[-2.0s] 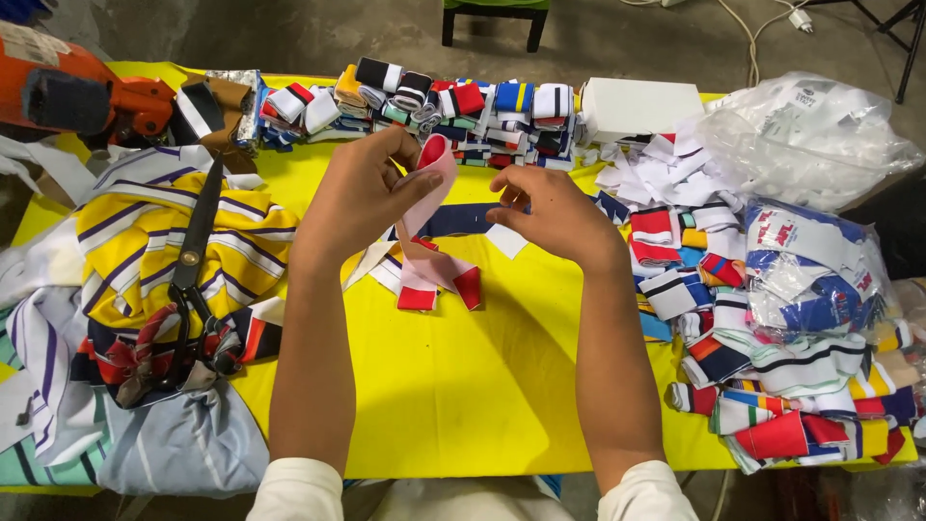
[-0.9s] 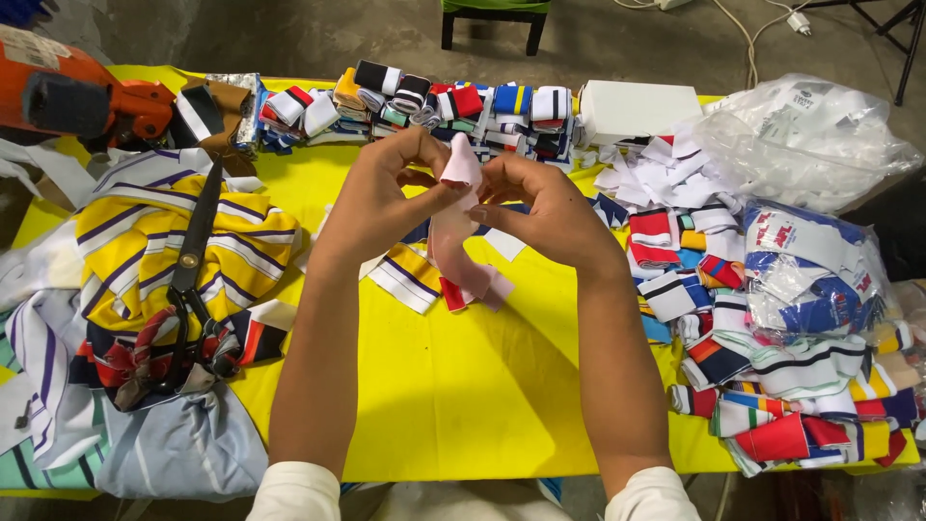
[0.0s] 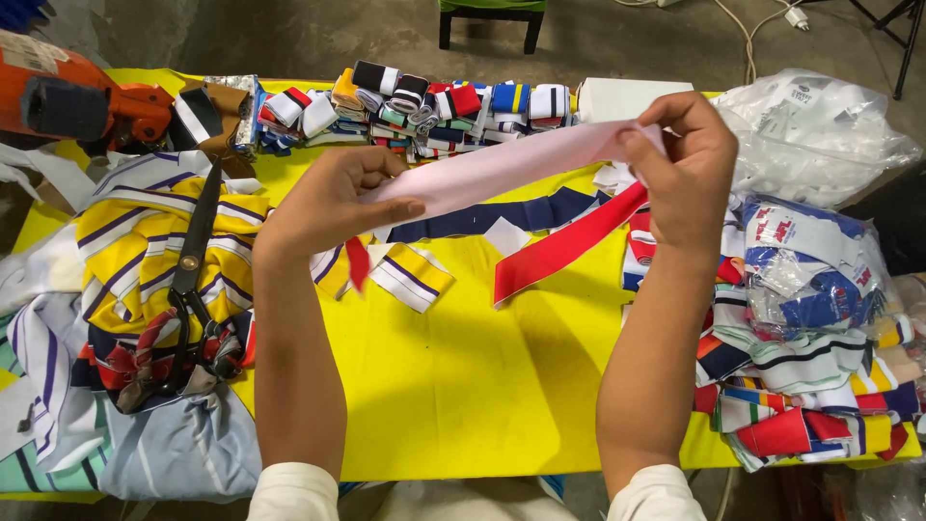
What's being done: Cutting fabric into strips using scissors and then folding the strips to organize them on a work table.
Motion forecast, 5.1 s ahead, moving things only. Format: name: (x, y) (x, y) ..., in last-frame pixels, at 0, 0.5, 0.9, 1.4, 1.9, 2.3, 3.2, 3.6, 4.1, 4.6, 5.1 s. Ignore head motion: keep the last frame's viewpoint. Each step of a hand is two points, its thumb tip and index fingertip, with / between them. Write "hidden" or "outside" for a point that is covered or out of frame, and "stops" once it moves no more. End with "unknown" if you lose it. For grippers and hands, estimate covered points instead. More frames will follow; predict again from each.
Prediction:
red and pink fabric strip: (543, 153) (509, 211) (492, 235) (487, 258) (487, 254) (487, 252) (509, 182) (509, 173) (509, 245) (478, 249) (484, 238)
left hand: (421, 215)/(414, 185) (395, 188)/(389, 172) (465, 238)/(469, 220) (453, 235)/(462, 218) (443, 234)/(453, 222) (445, 228)/(455, 224) (452, 206)/(453, 182) (373, 178)/(377, 138) (493, 237)/(497, 182) (488, 240)/(493, 207) (479, 188)/(480, 185)
right hand: (620, 132)/(642, 123) (595, 180)/(610, 137) (488, 249)/(468, 236) (477, 247)/(469, 201) (464, 235)/(453, 223) (471, 229)/(458, 220) (673, 105)/(682, 110) (781, 128)/(785, 125) (520, 186)/(505, 181) (529, 223)/(490, 189) (498, 188)/(493, 161)

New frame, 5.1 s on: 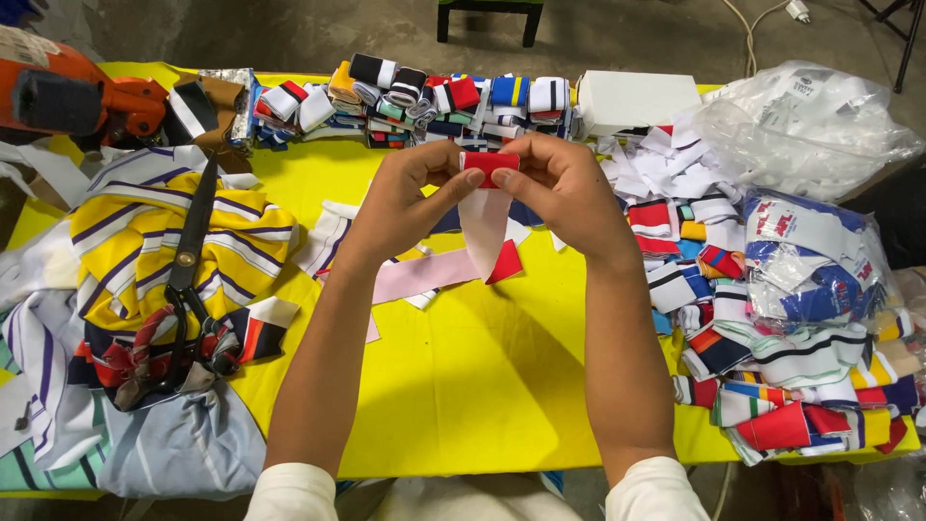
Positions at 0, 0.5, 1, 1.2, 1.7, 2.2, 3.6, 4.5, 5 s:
left hand: (478, 181)/(478, 178) (472, 176)/(474, 164) (470, 175)/(472, 163) (471, 178)/(473, 161) (475, 176)/(476, 159) (473, 175)/(474, 154) (470, 163)/(471, 146) (464, 143)/(470, 131) (464, 147)/(467, 138)
right hand: (497, 180)/(491, 154) (493, 171)/(486, 156) (492, 177)/(482, 159) (494, 168)/(482, 161) (493, 171)/(483, 163) (492, 168)/(481, 154) (486, 160)/(485, 143) (474, 156)/(468, 140) (472, 171)/(464, 143)

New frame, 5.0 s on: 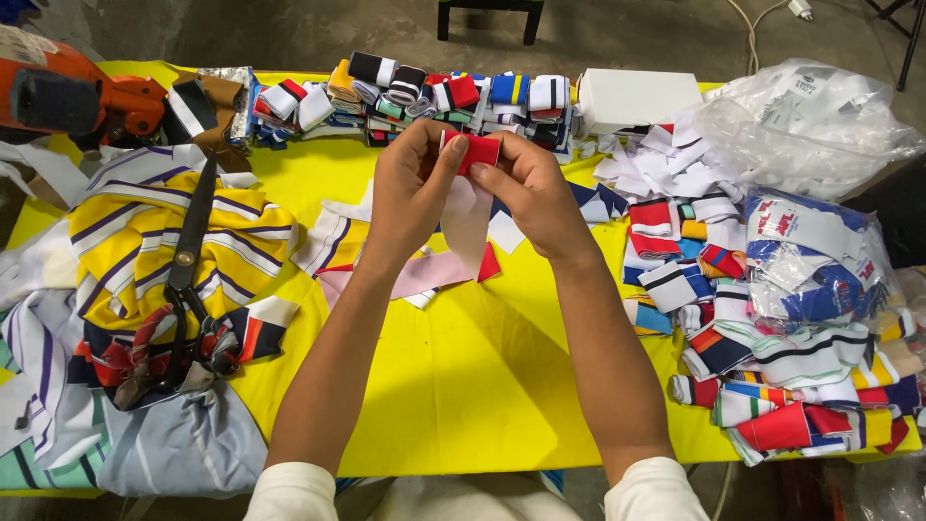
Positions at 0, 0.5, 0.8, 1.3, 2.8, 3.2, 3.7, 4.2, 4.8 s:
red and pink fabric strip: (466, 224) (470, 225) (477, 225) (485, 227) (463, 220) stops
left hand: (462, 146)/(466, 136) (468, 157)/(465, 137) (476, 168)/(473, 142) (469, 170)/(483, 151) (452, 140)/(454, 130) (461, 139)/(466, 129) (465, 150)/(466, 132) (465, 161)/(472, 135) (444, 162)/(470, 147)
right hand: (470, 169)/(463, 141) (477, 165)/(473, 137) (487, 163)/(482, 133) (520, 160)/(491, 145) (479, 159)/(468, 146) (477, 158)/(470, 138) (482, 159)/(475, 133) (490, 160)/(480, 134) (496, 162)/(483, 147)

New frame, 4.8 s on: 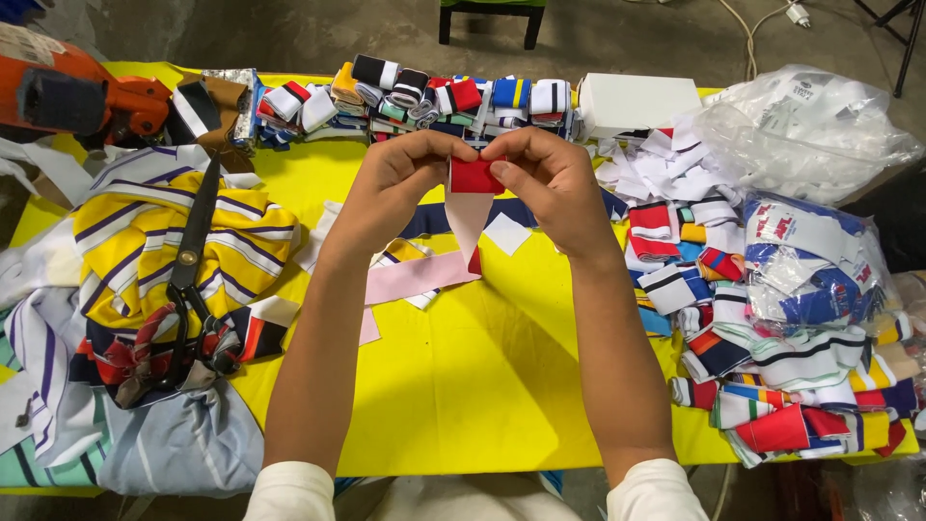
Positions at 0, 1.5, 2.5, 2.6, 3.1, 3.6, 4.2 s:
red and pink fabric strip: (467, 221) (494, 182) (575, 160) (568, 143) (532, 171) (551, 196) (482, 212)
left hand: (446, 164)/(472, 149) (510, 199)/(489, 135) (336, 174)/(356, 103) (287, 143)/(297, 87) (106, 138)/(80, 127) (331, 109)/(377, 129) (470, 164)/(474, 149)
right hand: (498, 164)/(485, 149) (557, 119)/(552, 110) (815, 140)/(814, 135) (827, 148)/(830, 142) (818, 150)/(815, 143) (550, 146)/(553, 134) (507, 171)/(500, 147)

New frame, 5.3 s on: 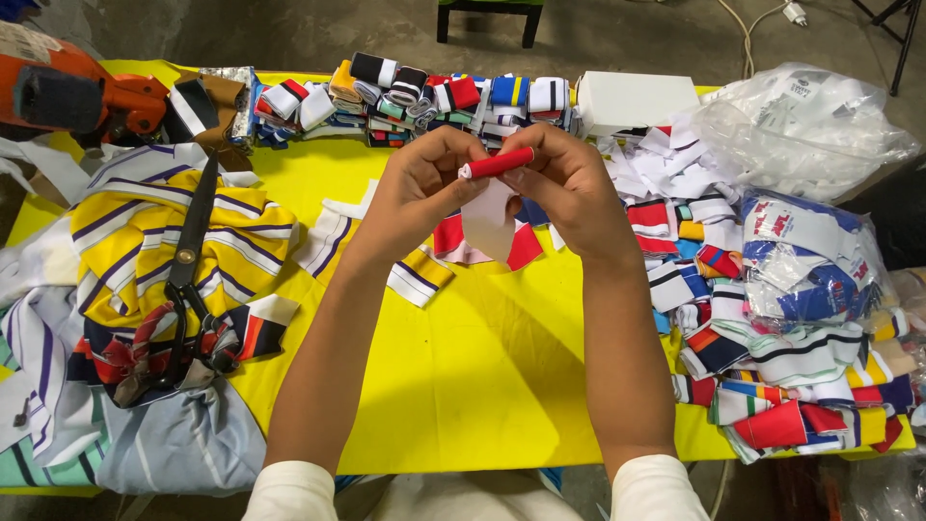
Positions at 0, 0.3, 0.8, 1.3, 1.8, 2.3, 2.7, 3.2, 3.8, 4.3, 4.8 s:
red and pink fabric strip: (488, 217) (483, 220) (477, 207) (480, 203) (474, 204) (490, 200) (485, 200) (485, 210) (475, 205) (386, 165) (299, 192)
left hand: (484, 183)/(491, 158) (468, 171)/(488, 156) (461, 147)/(479, 141) (474, 157)/(475, 138) (465, 150)/(467, 131) (488, 162)/(486, 139) (475, 152)/(480, 134) (452, 146)/(476, 136) (473, 148)/(479, 141) (301, 87)/(309, 85) (28, 149)/(34, 137)
right hand: (507, 171)/(494, 148) (538, 161)/(505, 158) (498, 168)/(499, 134) (494, 171)/(482, 148) (480, 172)/(473, 146) (504, 155)/(498, 130) (502, 159)/(492, 130) (518, 156)/(500, 141) (472, 163)/(476, 103) (419, 220)/(414, 219) (486, 236)/(490, 246)

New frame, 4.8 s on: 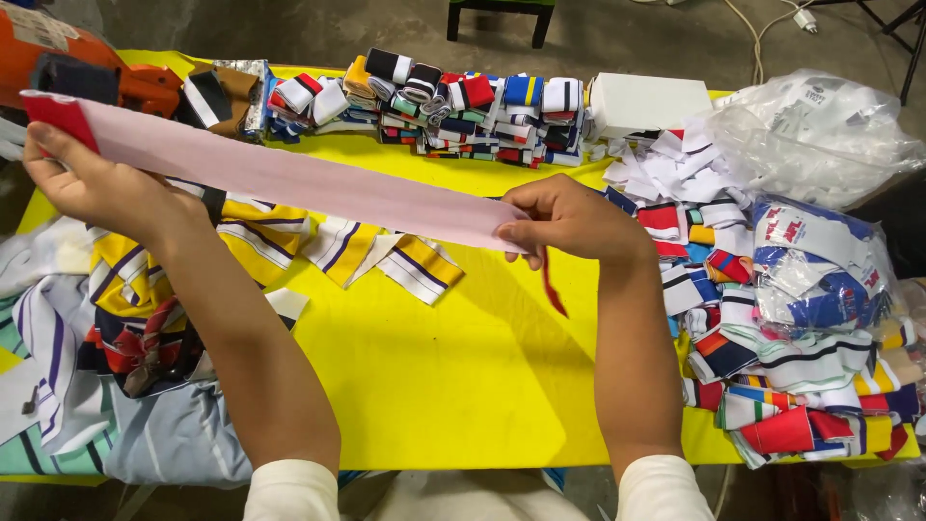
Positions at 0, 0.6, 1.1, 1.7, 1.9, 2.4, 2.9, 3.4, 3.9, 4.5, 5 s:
red and pink fabric strip: (311, 185) (325, 172) (456, 198) (498, 217) (499, 215) (499, 210) (503, 216) (508, 213) (504, 172) (502, 161) (491, 170)
left hand: (41, 135)/(46, 124) (15, 163)/(5, 149) (457, 125)/(459, 119) (509, 180)/(511, 147) (502, 185)/(505, 160) (506, 183)/(507, 154) (506, 188)/(511, 162) (493, 153)/(516, 136) (495, 151)/(498, 132) (489, 153)/(486, 127) (479, 148)/(475, 120)
right hand: (497, 234)/(500, 245) (601, 185)/(587, 200) (555, 171)/(543, 144) (524, 184)/(513, 155) (525, 186)/(513, 155) (520, 186)/(510, 148) (554, 170)/(529, 151) (535, 169)/(530, 142) (522, 152)/(525, 124) (518, 151)/(508, 114) (511, 159)/(500, 128)

